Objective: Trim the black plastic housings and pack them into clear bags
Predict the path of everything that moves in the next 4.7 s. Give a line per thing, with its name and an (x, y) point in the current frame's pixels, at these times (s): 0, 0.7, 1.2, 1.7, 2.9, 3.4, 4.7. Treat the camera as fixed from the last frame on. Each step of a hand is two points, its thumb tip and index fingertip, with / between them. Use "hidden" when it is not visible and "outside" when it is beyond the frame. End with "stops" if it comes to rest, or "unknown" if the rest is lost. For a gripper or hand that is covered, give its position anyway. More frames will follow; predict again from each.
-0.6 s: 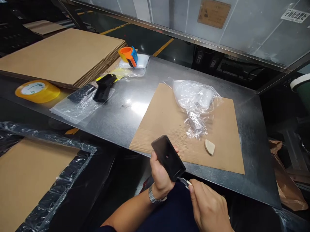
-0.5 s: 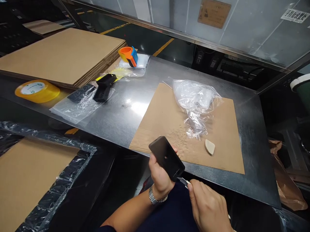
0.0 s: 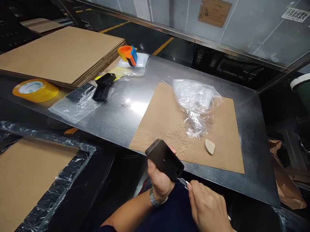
black plastic housing: (164, 160) (162, 162) (153, 158) (151, 160) (172, 155) (186, 169) (193, 188)
cream utility knife: (186, 184) (186, 186) (186, 179) (179, 181) (227, 155) (236, 161) (236, 161)
left hand: (148, 158)/(164, 144) (146, 165)/(159, 148) (133, 166)/(150, 147) (130, 170)/(139, 145) (162, 144)/(177, 146) (181, 151)/(195, 162) (190, 162)/(203, 183)
right hand: (191, 187)/(192, 195) (190, 187)/(190, 195) (192, 191)/(187, 171) (193, 193)/(183, 173) (225, 159)/(226, 150) (213, 164)/(210, 158) (199, 165)/(195, 156)

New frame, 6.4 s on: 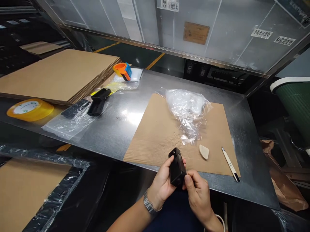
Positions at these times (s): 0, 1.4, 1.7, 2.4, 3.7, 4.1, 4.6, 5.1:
black plastic housing: (177, 167) (179, 154) (182, 155) (193, 158) (195, 172) (194, 173) (196, 171) (197, 169)
left hand: (176, 157)/(181, 158) (180, 151)/(180, 141) unknown
right hand: (185, 177)/(183, 184) (204, 132)/(203, 132) (199, 121)/(197, 123) (200, 142)/(196, 136) (202, 151)/(201, 148) (200, 153)/(200, 149) (203, 151)/(200, 148) (206, 150)/(199, 146)

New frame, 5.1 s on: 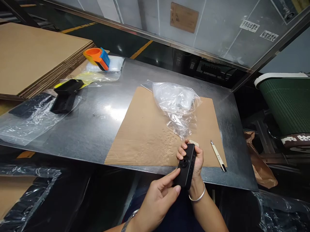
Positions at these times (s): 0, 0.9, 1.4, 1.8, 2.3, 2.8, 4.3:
black plastic housing: (186, 166) (184, 163) (184, 161) (179, 151) (176, 145) stops
small clear plastic bag: hidden hidden hidden hidden hidden (186, 105) (173, 140)
left hand: (182, 187)/(183, 168) (177, 179)/(182, 164) (178, 172)/(181, 163) (170, 156)/(175, 156) unknown
right hand: (195, 146)/(189, 142) (194, 148)/(191, 142) (191, 146)/(190, 140) (176, 136)/(179, 133) (177, 106)/(180, 105) (181, 101)/(182, 99) (192, 133)/(179, 133)

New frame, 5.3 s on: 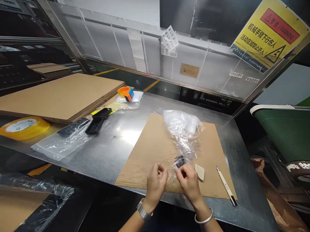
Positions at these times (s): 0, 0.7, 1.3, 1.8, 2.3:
black plastic housing: (181, 165) (183, 174) (176, 187) (171, 185) (170, 178)
small clear plastic bag: (171, 174) (164, 167) (171, 171) (169, 180) (169, 177)
left hand: (167, 169)/(165, 170) (157, 166)/(157, 171) (162, 178)/(164, 181) (168, 184)/(172, 184) (167, 180)/(171, 181)
right hand: (175, 169)/(178, 178) (189, 178)/(188, 184) (184, 189)/(183, 197) (179, 189)/(175, 188) (176, 178)/(176, 185)

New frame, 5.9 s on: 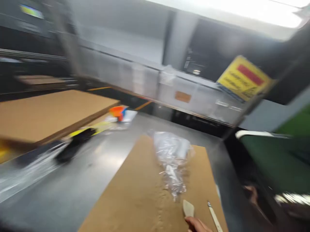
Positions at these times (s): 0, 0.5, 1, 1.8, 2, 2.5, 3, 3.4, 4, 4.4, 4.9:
black plastic housing: hidden outside (245, 174) outside outside outside outside outside outside outside outside
beige wedge-shaped pad: (188, 209) (188, 209) (188, 209) outside outside outside outside outside outside outside outside

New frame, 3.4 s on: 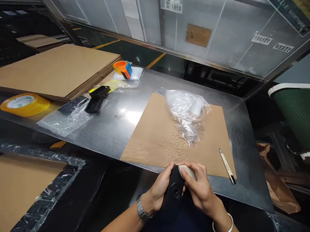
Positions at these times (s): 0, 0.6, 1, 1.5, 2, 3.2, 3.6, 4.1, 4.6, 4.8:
black plastic housing: (173, 191) (171, 176) (171, 171) (171, 169) (178, 176) (179, 197) (180, 197) (181, 196) (175, 182) (170, 165)
beige wedge-shaped pad: (187, 173) (175, 193) (180, 194) (180, 181) (204, 158) (209, 156) stops
left hand: (176, 162)/(189, 165) (170, 152)/(180, 154) (166, 150)/(169, 152) (171, 153)/(172, 154) (178, 161)/(174, 148) (186, 195)/(188, 183) (186, 196)/(189, 183) (186, 196)/(190, 184) (173, 164)/(186, 170) (165, 152)/(179, 159)
right hand: (190, 184)/(179, 172) (179, 207)/(170, 194) (185, 201)/(175, 190) (183, 191)/(176, 175) (203, 160)/(203, 151) (188, 196)/(185, 188) (189, 197)/(187, 191) (189, 195)/(187, 189) (199, 159)/(196, 160) (217, 154)/(218, 153)

